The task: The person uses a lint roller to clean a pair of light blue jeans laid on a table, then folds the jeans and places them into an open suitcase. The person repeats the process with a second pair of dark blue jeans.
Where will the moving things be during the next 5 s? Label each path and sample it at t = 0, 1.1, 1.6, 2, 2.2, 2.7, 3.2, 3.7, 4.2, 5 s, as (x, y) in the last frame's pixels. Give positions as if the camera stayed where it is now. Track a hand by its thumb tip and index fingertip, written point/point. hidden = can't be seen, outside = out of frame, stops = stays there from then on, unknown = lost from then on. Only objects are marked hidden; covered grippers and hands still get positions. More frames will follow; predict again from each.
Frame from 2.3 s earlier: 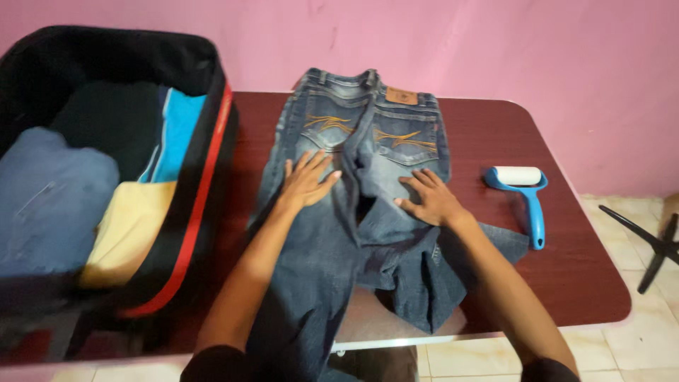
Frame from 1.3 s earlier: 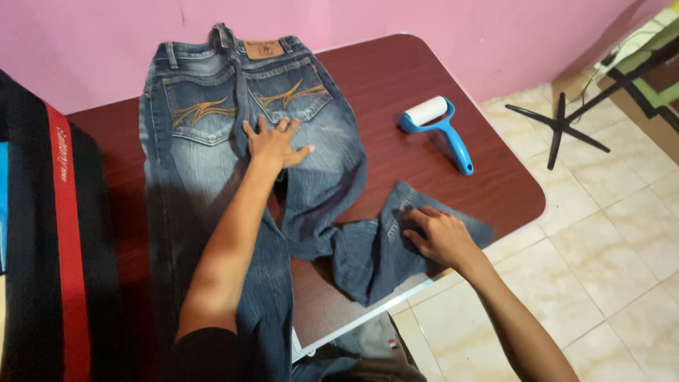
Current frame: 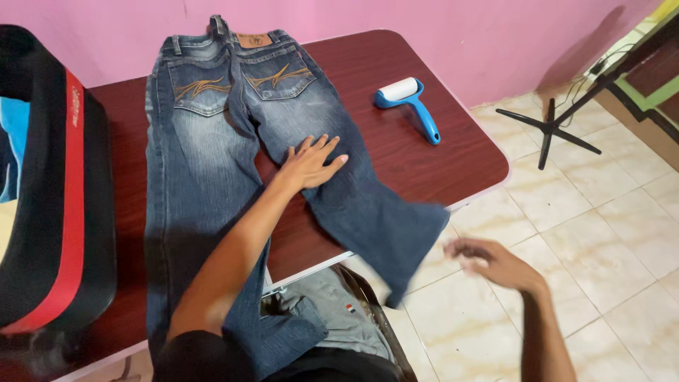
blue lint roller: (407, 101) (407, 101) (404, 85) (407, 150) (401, 195) (296, 79) (278, 58) (383, 176) (284, 80) (339, 140)
left hand: (345, 158)/(335, 137) (264, 166)/(234, 128) (254, 181)/(216, 153) (286, 144)/(272, 117) (286, 145)/(275, 115) (268, 131)/(244, 101) (269, 131)/(248, 104) (270, 133)/(250, 106) (257, 129)/(236, 100) (262, 127)/(242, 100)
right hand: (455, 265)/(444, 251) (430, 178)/(455, 165) (412, 121)/(420, 92) (441, 178)/(441, 150) (435, 221)/(422, 183) (314, 103)/(308, 76) (299, 83)/(290, 56) (411, 209)/(398, 176) (310, 106)/(297, 77) (366, 172)/(354, 140)

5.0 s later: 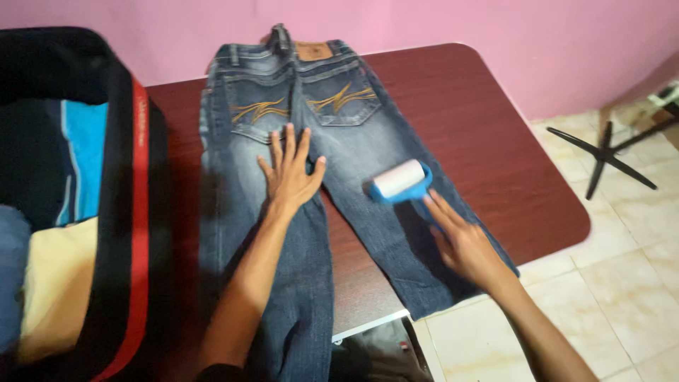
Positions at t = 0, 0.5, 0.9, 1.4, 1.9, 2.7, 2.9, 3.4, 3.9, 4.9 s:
blue lint roller: (410, 192) (437, 223) (338, 85) (381, 153) (454, 256) (456, 281) (438, 263) (385, 184) (506, 282) (457, 237)
left hand: (323, 161)/(306, 130) (324, 164)/(306, 132) (322, 165)/(305, 132) (322, 163)/(304, 132) (323, 171)/(308, 138) (348, 237)/(332, 195) (350, 232)/(337, 192) (346, 234)/(331, 195) (371, 246)/(353, 208) (362, 266)/(348, 221)
right hand: (435, 233)/(429, 198) (463, 271)/(454, 227) (355, 116)/(348, 84) (404, 189)/(397, 157) (490, 289)/(475, 251) (485, 309)/(474, 269) (465, 296)/(458, 258) (407, 214)/(400, 181) (528, 294)/(520, 265) (513, 234)/(519, 213)

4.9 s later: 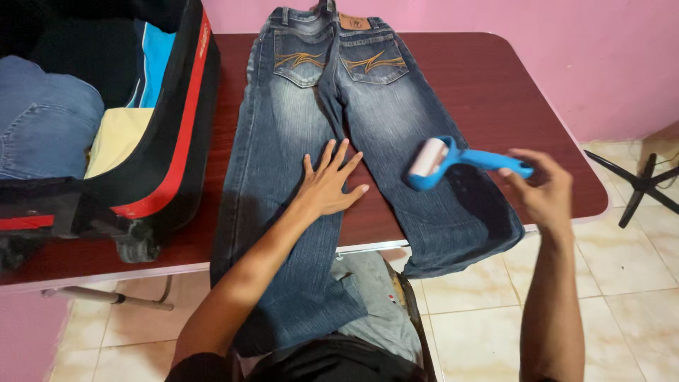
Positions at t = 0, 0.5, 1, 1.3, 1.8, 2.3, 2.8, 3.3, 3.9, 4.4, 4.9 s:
blue lint roller: (449, 159) (441, 179) (435, 189) (425, 171) (433, 201) (414, 127) (440, 210) (418, 132) (439, 166) (424, 138) (490, 160)
left hand: (365, 190)/(358, 153) (367, 192)/(359, 150) (363, 193)/(356, 155) (361, 194)/(353, 156) (360, 193)/(353, 156) (359, 188)/(347, 146) (359, 184)/(337, 145) stops
right hand: (502, 170)/(510, 153) (459, 212)/(476, 197) (440, 233)/(449, 204) (428, 221)/(436, 191) (434, 256)/(445, 223) (413, 167)/(420, 136) (444, 269)/(452, 229) (428, 173)/(430, 142) (458, 207)/(463, 175) (445, 176)/(444, 136) (524, 157)/(522, 127)

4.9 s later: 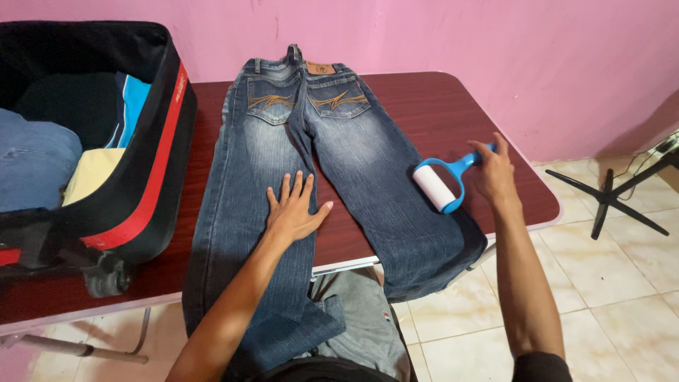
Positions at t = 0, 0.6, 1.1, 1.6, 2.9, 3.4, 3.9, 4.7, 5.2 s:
blue lint roller: (450, 177) (437, 174) (410, 182) (388, 190) (400, 159) (373, 168) (376, 158) (378, 124) (375, 113)
left hand: (330, 206)/(308, 174) (331, 206)/(309, 174) (331, 206)/(309, 174) (330, 206)/(308, 174) (329, 207)/(307, 173) (329, 208)/(307, 175) (328, 209)/(306, 176) (321, 145)/(311, 119) (319, 140)/(313, 115)
right hand: (479, 172)/(473, 145) (460, 159)/(469, 150) (425, 175)/(435, 158) (401, 185)/(407, 163) (396, 153)/(408, 144) (371, 161)/(381, 149) (368, 152)/(378, 140) (372, 118)/(383, 106) (369, 105)/(380, 96)

